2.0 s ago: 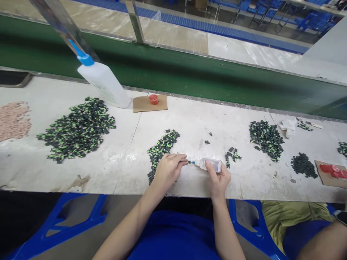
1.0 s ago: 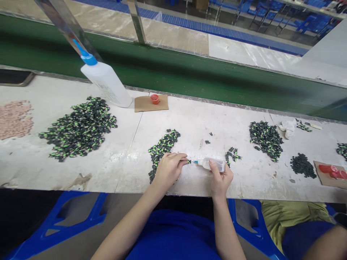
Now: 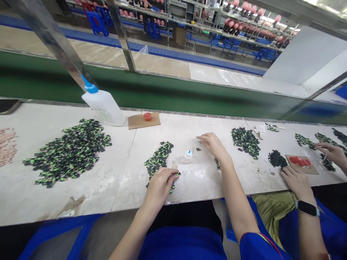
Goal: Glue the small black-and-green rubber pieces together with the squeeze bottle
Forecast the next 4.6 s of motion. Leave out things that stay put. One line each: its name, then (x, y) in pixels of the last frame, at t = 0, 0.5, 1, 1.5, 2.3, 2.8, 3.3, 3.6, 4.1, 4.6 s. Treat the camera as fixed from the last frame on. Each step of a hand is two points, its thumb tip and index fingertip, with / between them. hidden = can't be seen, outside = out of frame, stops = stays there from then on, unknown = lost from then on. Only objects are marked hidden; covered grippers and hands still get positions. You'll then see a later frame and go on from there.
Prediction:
small clear glue bottle with blue tip: (188, 155) (188, 155) (188, 155) (188, 155) (188, 155) (188, 155) (188, 155) (188, 155) (188, 156) (200, 160)
black-and-green rubber piece: (178, 173) (180, 177) (186, 171) (191, 172) (193, 177) (195, 180) (195, 181) (205, 167) hidden hidden
small black rubber piece: (200, 141) (203, 143) (202, 169) (195, 173) (196, 177) (197, 180) (196, 181) (207, 167) hidden hidden
left hand: (175, 174)/(179, 174) (178, 180)/(181, 177) (184, 174)/(186, 170) (188, 174)/(194, 172) (191, 181)/(196, 177) (191, 181)/(198, 178) (186, 182)/(198, 182) (181, 177)/(185, 170) (162, 163)/(166, 165) (168, 165)/(172, 168)
right hand: (202, 142)/(196, 140) (202, 145)/(199, 144) (200, 167)/(197, 165) (194, 172)/(193, 171) (196, 180)/(195, 181) (196, 184)/(199, 173) (194, 183)/(200, 175) (208, 170)/(207, 167) (182, 162)/(188, 151) (195, 167)/(200, 166)

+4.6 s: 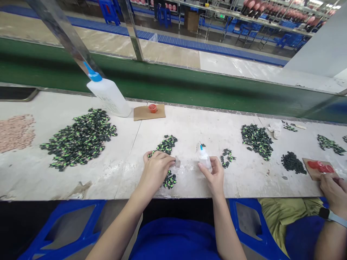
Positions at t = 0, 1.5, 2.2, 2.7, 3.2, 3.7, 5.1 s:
small clear glue bottle with blue tip: (204, 158) (205, 168) (206, 168) (206, 156) (191, 151) stops
black-and-green rubber piece: (175, 160) (186, 167) (186, 167) (187, 168) (181, 168) (183, 170) (191, 173)
small black rubber piece: (204, 146) (204, 146) (204, 146) (204, 146) (204, 146) (204, 151) (192, 173)
left hand: (172, 159)/(175, 163) (183, 165)/(185, 166) (182, 165)/(184, 166) (184, 168)/(186, 169) (176, 169)/(179, 169) (179, 172)/(184, 169) (186, 172)/(193, 172)
right hand: (199, 164)/(204, 163) (203, 164)/(203, 171) (203, 165)/(203, 171) (195, 156)/(205, 149) (204, 151)/(205, 143) (204, 151)/(204, 152) (193, 175)/(192, 171)

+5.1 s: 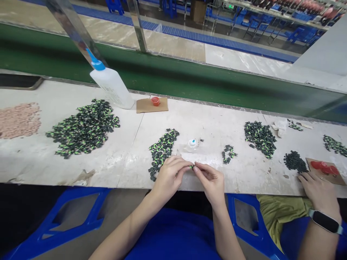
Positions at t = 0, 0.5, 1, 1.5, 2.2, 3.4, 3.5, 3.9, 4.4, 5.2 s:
small clear glue bottle with blue tip: (192, 144) (192, 144) (192, 144) (192, 144) (191, 146) (205, 164) (204, 163) (204, 163) (204, 163) (216, 152)
black-and-green rubber piece: (192, 166) (191, 167) (192, 168) (208, 164) hidden hidden hidden hidden hidden hidden
small black rubber piece: (194, 166) (192, 167) (194, 168) (209, 164) hidden hidden hidden hidden hidden hidden
left hand: (187, 165)/(194, 166) (188, 168)/(193, 168) (190, 171)/(193, 170) (192, 170)/(194, 163) (163, 158)/(172, 160) (181, 163)/(183, 159) stops
right hand: (194, 169)/(193, 165) (193, 171)/(192, 169) (194, 172)/(194, 165) (210, 167)/(209, 165) (184, 150)/(190, 144) (205, 160)/(206, 168) (204, 160)/(205, 169) (204, 159)/(204, 168) (204, 159)/(203, 167) (215, 155)/(219, 156)

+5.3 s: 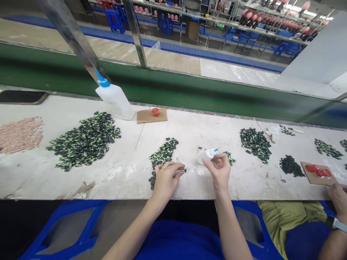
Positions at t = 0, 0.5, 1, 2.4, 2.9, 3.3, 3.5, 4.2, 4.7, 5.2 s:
small clear glue bottle with blue tip: (207, 155) (187, 153) (187, 153) (187, 153) (187, 153) (187, 153) (187, 153) (187, 153) hidden hidden
black-and-green rubber piece: (184, 170) (184, 170) (177, 168) (194, 224) (203, 222) (213, 198) (218, 171) hidden hidden hidden
small black rubber piece: (200, 148) (200, 148) (197, 151) (195, 230) (204, 226) (215, 200) (221, 171) hidden hidden hidden
small pile of glued rubber pieces: (230, 158) (230, 158) (230, 158) (230, 158) (230, 158) (230, 158) (230, 158) (259, 153) hidden hidden
left hand: (181, 171)/(185, 169) (180, 172)/(183, 171) (174, 169)/(178, 167) (190, 228)/(194, 221) (199, 221)/(204, 207) (207, 197)/(211, 198) (216, 174)/(218, 173) (244, 183)/(241, 178) outside unknown
right hand: (203, 159)/(214, 159) (196, 154)/(202, 145) (197, 151)/(197, 152) (196, 235)/(196, 227) (203, 229)/(207, 220) (212, 203)/(213, 193) (219, 175)/(215, 168) (253, 162)/(252, 154) outside unknown

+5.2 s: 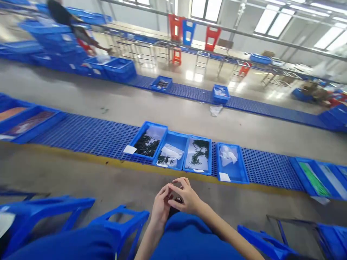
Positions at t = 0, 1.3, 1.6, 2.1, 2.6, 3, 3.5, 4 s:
handful of black rubber pieces: hidden (200, 144) (200, 145) (197, 151) (196, 153) (195, 156) (194, 155) (195, 153)
left hand: (170, 186)/(170, 187) (197, 145)/(196, 144) (198, 144)/(197, 142) (198, 143)/(198, 142) (196, 150)/(197, 150) stops
right hand: (169, 204)/(166, 188) (201, 148)/(204, 146) (202, 145)/(204, 143) (202, 144)/(203, 142) (197, 152)/(197, 150) (199, 154)/(199, 152) (197, 153)/(197, 151) (197, 151)/(195, 151)

